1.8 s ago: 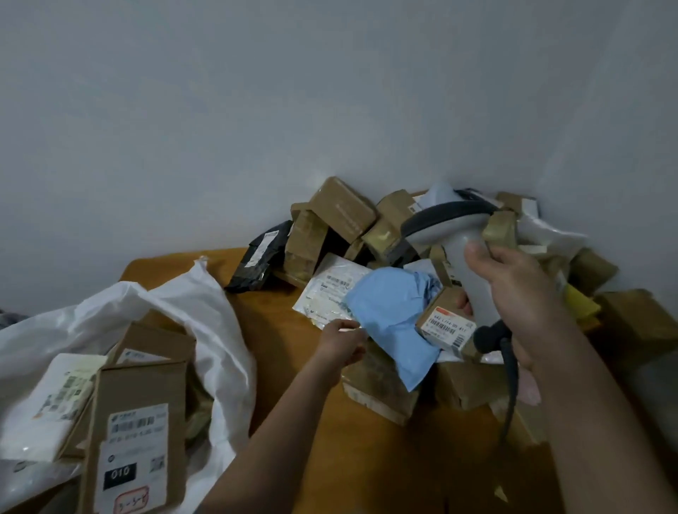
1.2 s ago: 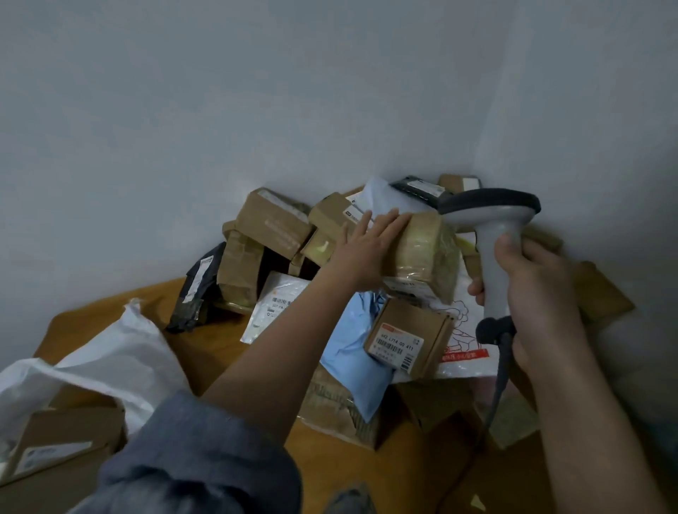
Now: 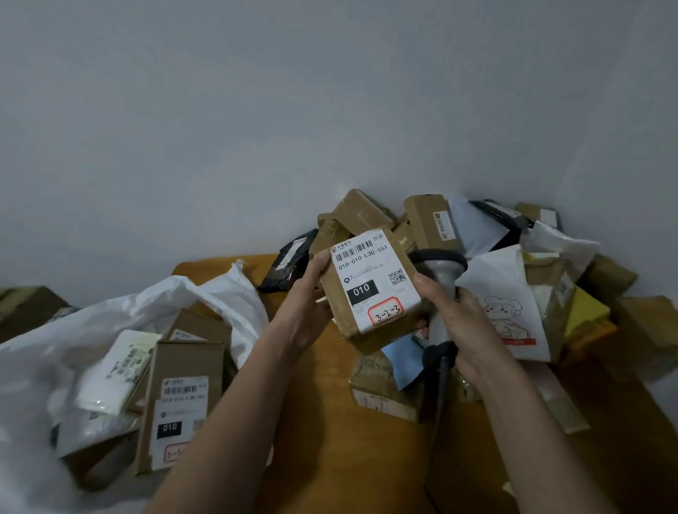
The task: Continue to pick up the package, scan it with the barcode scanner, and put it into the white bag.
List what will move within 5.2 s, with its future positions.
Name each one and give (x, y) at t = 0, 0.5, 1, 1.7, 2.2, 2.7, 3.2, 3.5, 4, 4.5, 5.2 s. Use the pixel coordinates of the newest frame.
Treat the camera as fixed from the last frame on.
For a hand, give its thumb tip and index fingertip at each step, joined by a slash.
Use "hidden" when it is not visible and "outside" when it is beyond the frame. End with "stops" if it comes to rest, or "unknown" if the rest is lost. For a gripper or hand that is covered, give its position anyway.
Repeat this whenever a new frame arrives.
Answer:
gray barcode scanner: (441, 288) (418, 291) (405, 284) (319, 312) (242, 332) (271, 355) (281, 345) (320, 326) (451, 292) (498, 288) (400, 289)
taped cardboard box with 010 label: (369, 288) (340, 308) (313, 320) (148, 316) (117, 375) (123, 435) (130, 460) (96, 472) (107, 474) stops
cardboard box with white and yellow label: (386, 388) (386, 388) (386, 388) (386, 388) (386, 388) (386, 388) (386, 388) (386, 388) (386, 388) (385, 389) (303, 321)
left hand: (336, 255)/(350, 265) (346, 325)/(306, 304) (320, 330)/(279, 319) (144, 321)/(129, 323) (116, 377)/(98, 346) (116, 431)/(95, 400) (96, 442)/(98, 424) (152, 409)/(156, 393) (352, 394)/(356, 353) (365, 400)/(366, 347) (287, 343)/(295, 348)
right hand: (413, 278)/(415, 285) (424, 272)/(408, 295) (412, 266)/(395, 297) (321, 289)/(311, 312) (241, 314)/(234, 339) (252, 364)/(262, 356) (265, 355)/(274, 346) (301, 331)/(315, 322) (436, 299)/(441, 298) (482, 289)/(488, 290) (387, 293)/(393, 292)

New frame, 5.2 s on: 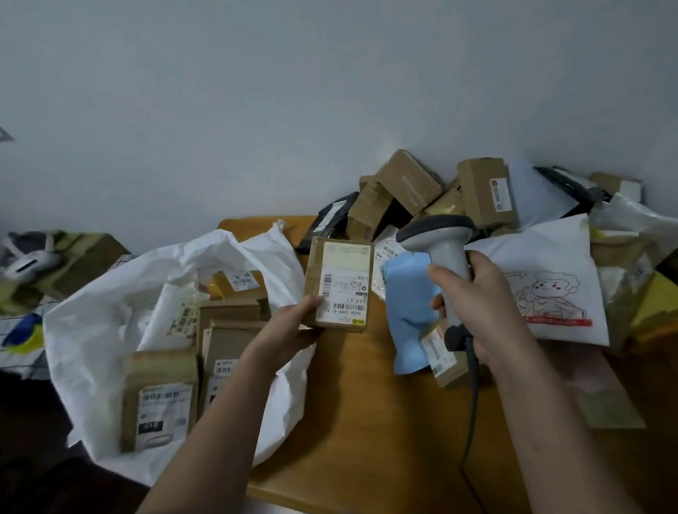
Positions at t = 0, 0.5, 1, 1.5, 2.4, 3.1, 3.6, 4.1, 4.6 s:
gray barcode scanner: (447, 258) (451, 277) (417, 303) (434, 289) (405, 265) (323, 246) (311, 232) (295, 234) (288, 257)
cardboard box with white and yellow label: (339, 283) (357, 330) (347, 323) (361, 277) (338, 289) (317, 284) (317, 276) (284, 271) (162, 302)
left hand: (322, 303)/(330, 309) (336, 299)/(321, 270) (314, 276)/(313, 262) (354, 320)/(336, 299) (339, 313)/(311, 304) (311, 311)/(288, 302) (309, 303)/(288, 296) (280, 294)/(257, 293) (174, 327)/(154, 301)
right hand: (432, 261)/(438, 260) (409, 288)/(437, 281) (379, 322)/(400, 311) (406, 277)/(415, 292) (404, 256)/(389, 273) (316, 239)/(315, 262) (305, 227)/(306, 245) (291, 234)/(291, 253) (285, 253)/(285, 272)

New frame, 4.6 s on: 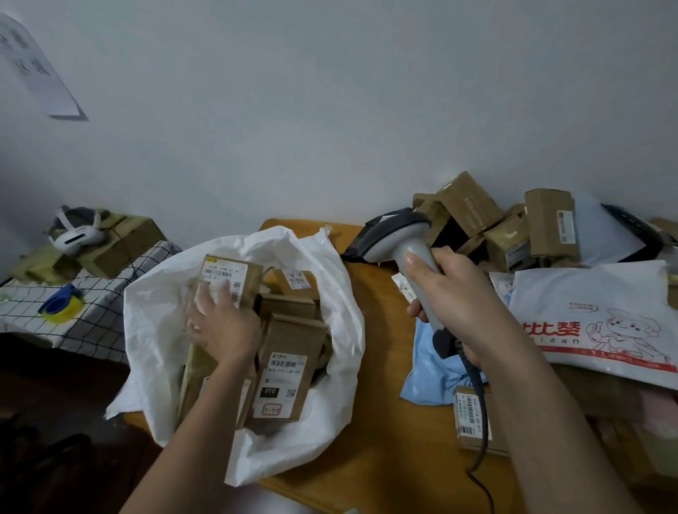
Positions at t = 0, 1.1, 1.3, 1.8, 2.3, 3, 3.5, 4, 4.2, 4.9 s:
gray barcode scanner: (409, 254) (606, 337) (614, 336) (543, 316) (533, 295) (507, 285) (487, 276) (480, 268) (490, 260) (544, 258)
small flat cardboard box with red-marked label: (480, 421) (489, 419) (486, 419) (461, 327) (438, 306) (387, 296) (353, 304) (292, 280) (310, 277) (313, 285)
left hand: (246, 312)/(230, 285) (472, 456)/(473, 379) (486, 462)/(462, 380) (486, 340)/(462, 340) (423, 332)/(409, 314) (380, 319)/(362, 309) (357, 325)/(327, 301) (329, 281)/(295, 281) (342, 286)/(305, 279) unknown
right hand: (406, 250)/(404, 268) (605, 330)/(593, 342) (612, 329)/(604, 340) (523, 311)/(526, 322) (521, 286)/(517, 303) (514, 275)/(499, 302) (494, 268)/(476, 291) (486, 259)/(476, 283) (495, 252)/(483, 275) (548, 249)/(537, 269)

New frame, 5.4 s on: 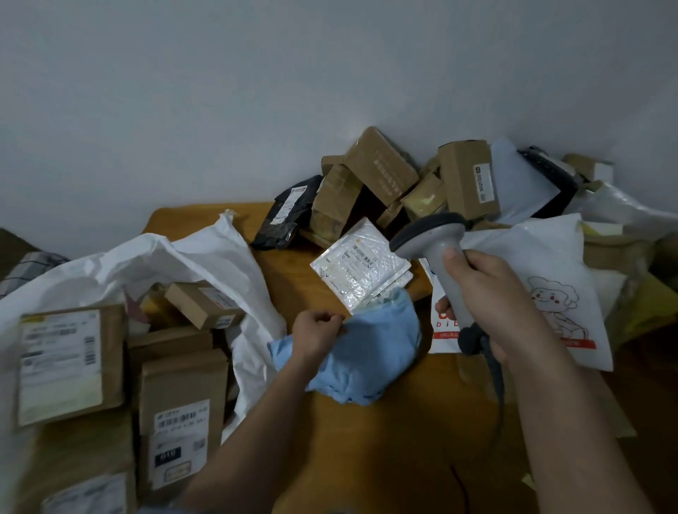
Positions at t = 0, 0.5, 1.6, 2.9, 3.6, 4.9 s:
gray barcode scanner: (441, 258) (441, 303) (499, 352) (476, 350) (448, 355) (331, 350)
light blue mailer: (360, 350) (332, 382) (379, 379) (398, 411) (338, 375) (237, 408)
left hand: (335, 318)/(345, 322) (313, 390)/(320, 393) (400, 419)/(395, 443) (350, 395)/(349, 399) (295, 373)/(293, 377) (198, 380)/(195, 389)
right hand: (447, 245)/(435, 269) (445, 288)/(433, 312) (504, 340)/(488, 362) (479, 339)/(467, 361) (455, 350)/(439, 379) (308, 359)/(323, 368)

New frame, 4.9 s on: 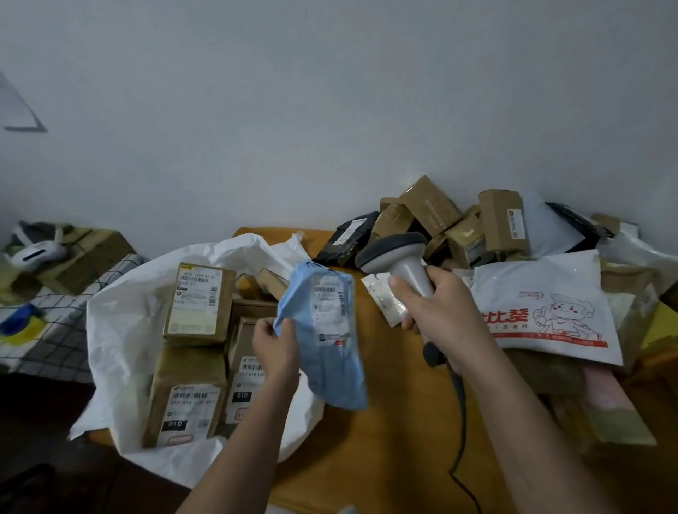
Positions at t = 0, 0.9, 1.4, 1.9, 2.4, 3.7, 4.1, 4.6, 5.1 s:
gray barcode scanner: (405, 271) (384, 317) (343, 350) (356, 306) (323, 257) (229, 77) (216, 54) (310, 152) (380, 229)
light blue mailer: (323, 331) (266, 327) (265, 328) (264, 325) (260, 318) (260, 269) stops
large white woven bag: (201, 355) (201, 355) (216, 361) (221, 344) (204, 338) (205, 260) (192, 248) (243, 268) (275, 311)
left hand: (288, 322)/(286, 327) (264, 334)/(279, 300) (255, 340)/(276, 304) (255, 333)/(274, 301) (259, 324)/(273, 296) (42, 190)/(62, 207) (2, 158)/(26, 177) (80, 201)/(99, 222) (146, 215)/(131, 206)
right hand: (391, 272)/(397, 286) (356, 338)/(374, 310) (318, 359)/(326, 349) (325, 321)/(336, 307) (293, 283)/(306, 273) (205, 112)/(229, 73) (192, 86)/(217, 47) (287, 168)/(316, 147) (355, 243)/(391, 231)

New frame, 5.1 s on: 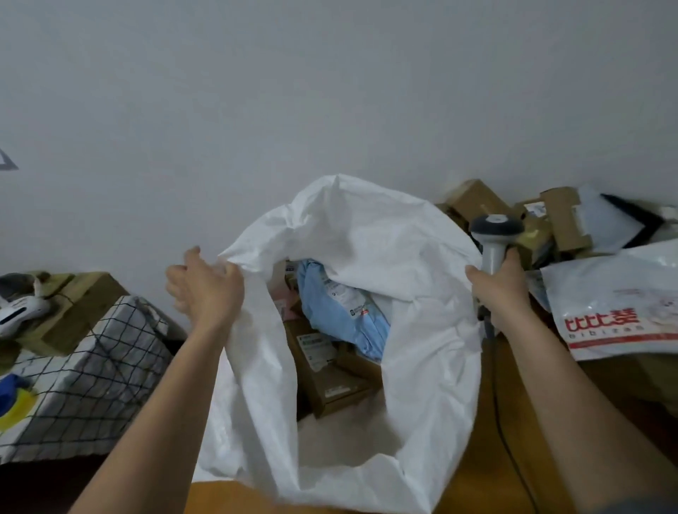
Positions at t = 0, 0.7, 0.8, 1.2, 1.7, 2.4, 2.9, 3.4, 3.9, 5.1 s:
gray barcode scanner: (494, 246) outside outside outside outside outside outside outside outside outside
white mailer with red cartoon print: (614, 302) (614, 302) (614, 302) (610, 305) (557, 261) (562, 273) (585, 284) (531, 292) (523, 301) (523, 293)
large white woven bag: (344, 344) (291, 324) stops
left hand: (225, 262)/(200, 253) (585, 277)/(562, 247) (627, 306)/(597, 269) (677, 352)/(676, 302) (597, 238)/(608, 220) (584, 282)/(565, 276) (606, 283)/(570, 279) (554, 292)/(532, 288) (544, 301)/(520, 301) (536, 298)/(525, 297)
right hand: (468, 265)/(501, 247) outside outside outside outside outside outside outside outside outside

